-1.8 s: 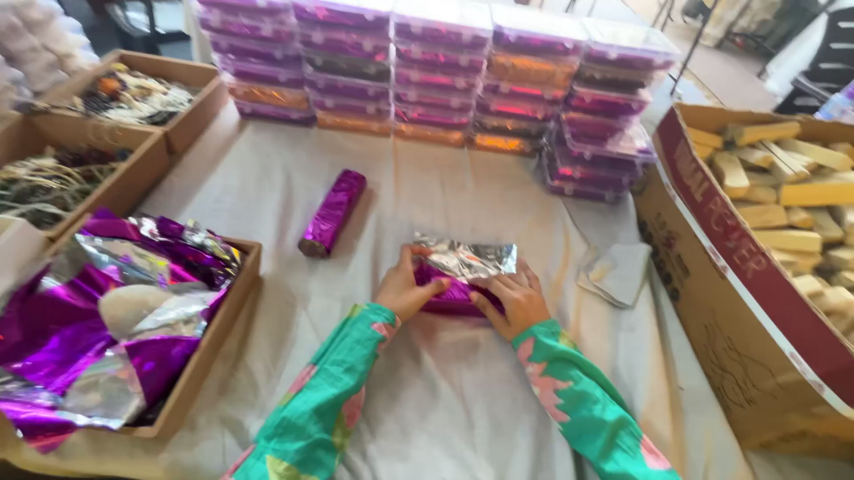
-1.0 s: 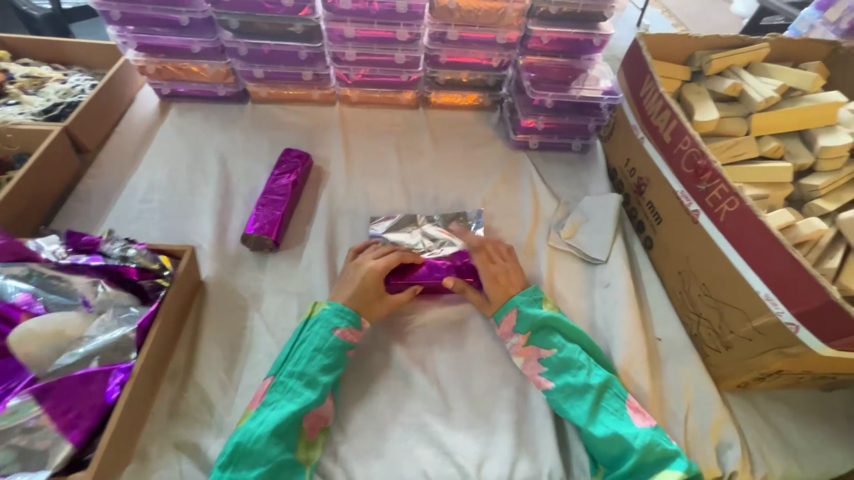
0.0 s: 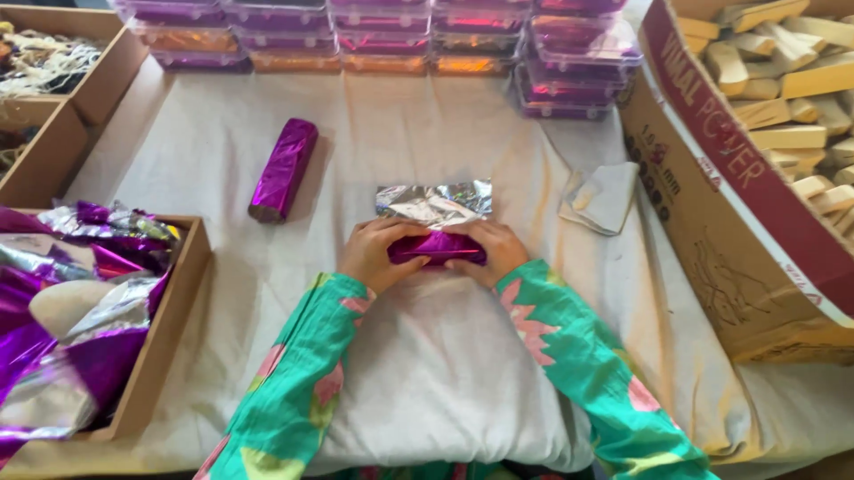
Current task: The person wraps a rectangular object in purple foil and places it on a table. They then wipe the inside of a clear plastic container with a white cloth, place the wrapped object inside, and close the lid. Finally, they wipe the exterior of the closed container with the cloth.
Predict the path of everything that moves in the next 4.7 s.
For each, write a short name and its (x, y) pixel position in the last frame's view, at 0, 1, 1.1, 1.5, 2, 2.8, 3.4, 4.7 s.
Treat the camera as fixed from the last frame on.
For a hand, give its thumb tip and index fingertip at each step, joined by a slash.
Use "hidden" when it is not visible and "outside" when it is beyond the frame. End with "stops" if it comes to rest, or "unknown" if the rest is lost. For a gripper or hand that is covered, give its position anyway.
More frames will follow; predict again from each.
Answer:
left hand: (426, 259)/(424, 231) (428, 259)/(422, 232) (431, 265)/(426, 227) (432, 260)/(429, 234) (431, 254)/(427, 232) (424, 272)/(413, 229) (432, 268)/(405, 232) (446, 229)/(441, 220)
right hand: (449, 269)/(449, 230) (451, 269)/(449, 230) (454, 271)/(450, 234) (460, 274)/(464, 237) (462, 266)/(463, 233) (460, 250)/(470, 223) (460, 242)/(470, 224) (458, 242)/(472, 216)

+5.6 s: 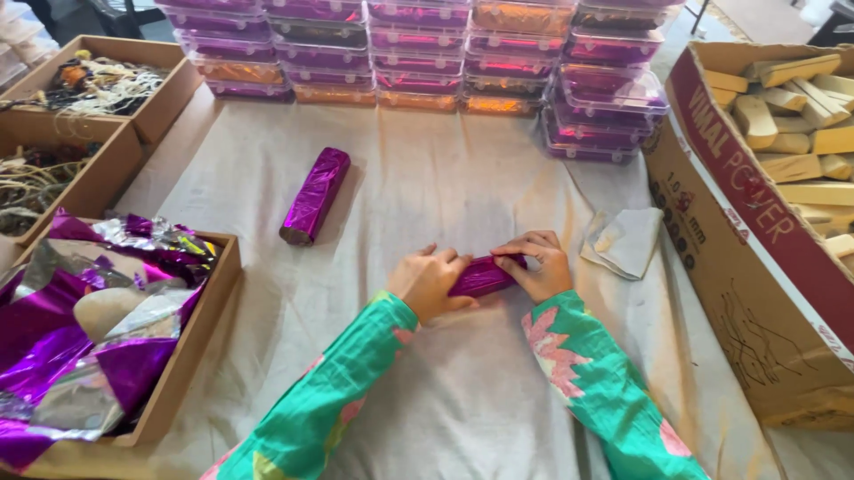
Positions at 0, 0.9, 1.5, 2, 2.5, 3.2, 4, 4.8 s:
purple foil-wrapped block: (479, 277) (476, 291) (471, 302) (471, 299) (465, 291) (384, 224) (358, 196) (354, 192)
left hand: (479, 303)/(468, 258) (469, 286)/(471, 263) (458, 323)/(462, 256) (456, 312)/(448, 249) (453, 304)/(435, 251) (389, 231)/(344, 208) (367, 205)/(334, 184) (347, 203)/(331, 190)
right hand: (500, 262)/(497, 250) (489, 276)/(494, 269) (504, 286)/(496, 272) (501, 281)/(499, 259) (525, 252)/(527, 252) (515, 249)/(511, 250) (506, 254)/(511, 241) (503, 256)/(509, 247)

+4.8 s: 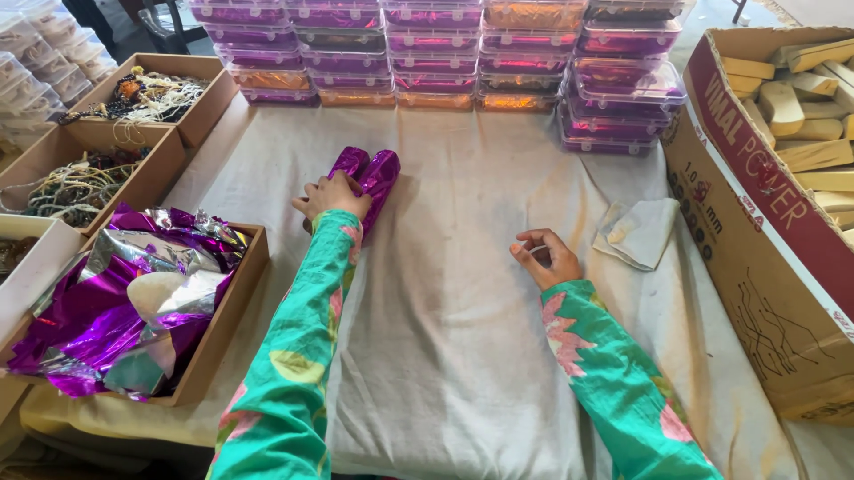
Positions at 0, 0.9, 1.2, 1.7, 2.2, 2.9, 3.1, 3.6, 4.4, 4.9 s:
white cloth: (638, 232) (638, 232) (638, 232) (638, 232) (638, 232) (638, 232) (649, 228) (627, 234) (482, 250) (489, 258)
left hand: (365, 200)/(351, 188) (348, 193)/(344, 189) (357, 185)/(357, 182) (401, 213)/(367, 170) (405, 213)/(371, 163) (550, 385)/(583, 366) (511, 327)/(512, 297) (504, 303)/(505, 284) (452, 238)/(459, 235) (461, 248)/(466, 239)
right hand: (514, 249)/(521, 240) (516, 248)/(522, 243) (516, 251)/(521, 245) (515, 252)/(520, 245) (513, 251)/(519, 244) (539, 241)/(545, 235) (615, 242)/(617, 218) (634, 234)/(643, 229) (512, 252)/(507, 238) (499, 273)/(500, 224)

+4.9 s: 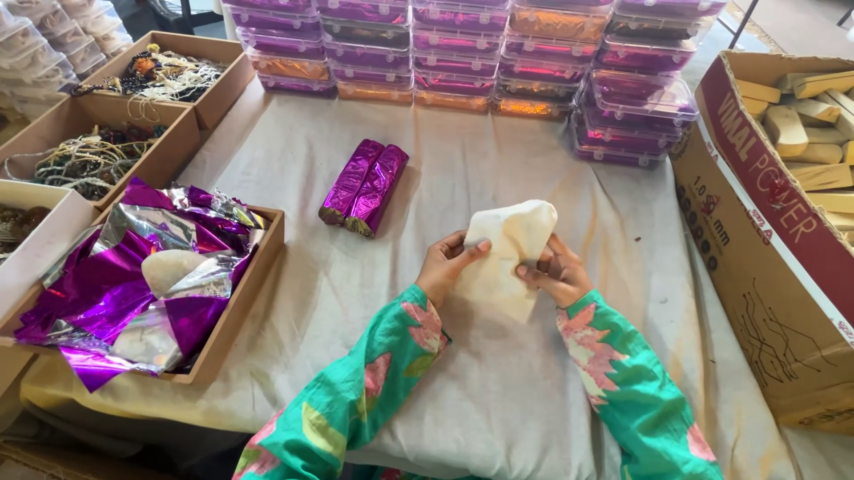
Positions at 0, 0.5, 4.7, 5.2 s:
white cloth: (508, 256) (522, 255) (531, 255) (595, 244)
clear plastic container with hinged lid: hidden hidden outside (488, 243)
left hand: (485, 244)/(488, 236) (486, 258)/(492, 254) outside (414, 222)/(413, 203)
right hand: (521, 271)/(523, 223) (544, 262)/(542, 244) (554, 239)/(544, 239) (601, 240)/(584, 238)

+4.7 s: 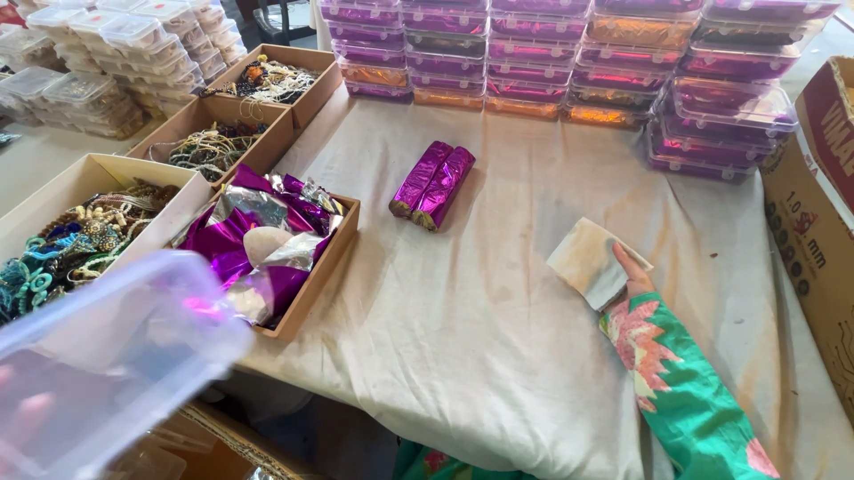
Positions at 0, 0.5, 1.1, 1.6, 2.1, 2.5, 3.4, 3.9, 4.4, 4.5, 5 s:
white cloth: (592, 261) (665, 255) (650, 257) (666, 263) (637, 268) (674, 271) (568, 257) (555, 259) (578, 267) (585, 270) (551, 253)
clear plastic container with hinged lid: (113, 357) (547, 239) (575, 251) (586, 260) (558, 259) (579, 264) (571, 245) stops
left hand: outside/(1, 355) (475, 213)/(476, 197) (549, 282)/(557, 249) (549, 260)/(552, 239) (488, 216)/(477, 205) (563, 296)/(532, 233) (542, 263)/(525, 225) (558, 298)/(528, 221) (551, 294)/(524, 217) stops
right hand: (619, 247)/(608, 246) (673, 251)/(653, 249) (652, 261)/(653, 251) (655, 258)/(647, 252) (632, 265)/(639, 261) (675, 264)/(676, 266) (610, 281)/(595, 256) (548, 274)/(545, 255) (578, 282)/(560, 272) (590, 282)/(571, 272) (554, 268)/(536, 254)

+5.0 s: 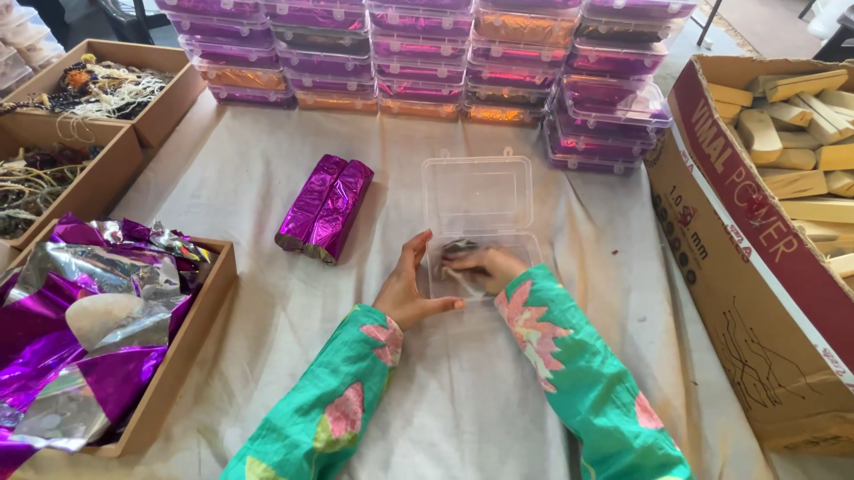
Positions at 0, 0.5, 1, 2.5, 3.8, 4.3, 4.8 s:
white cloth: (460, 261) (502, 247) (457, 250) (459, 256) (465, 254) (491, 268) (463, 265)
right hand: (465, 276)/(446, 264) (480, 268)/(479, 257) (439, 270)/(436, 243) (440, 288)/(438, 274) (471, 262)/(466, 253) (508, 285)/(493, 256) (454, 274)/(447, 256)

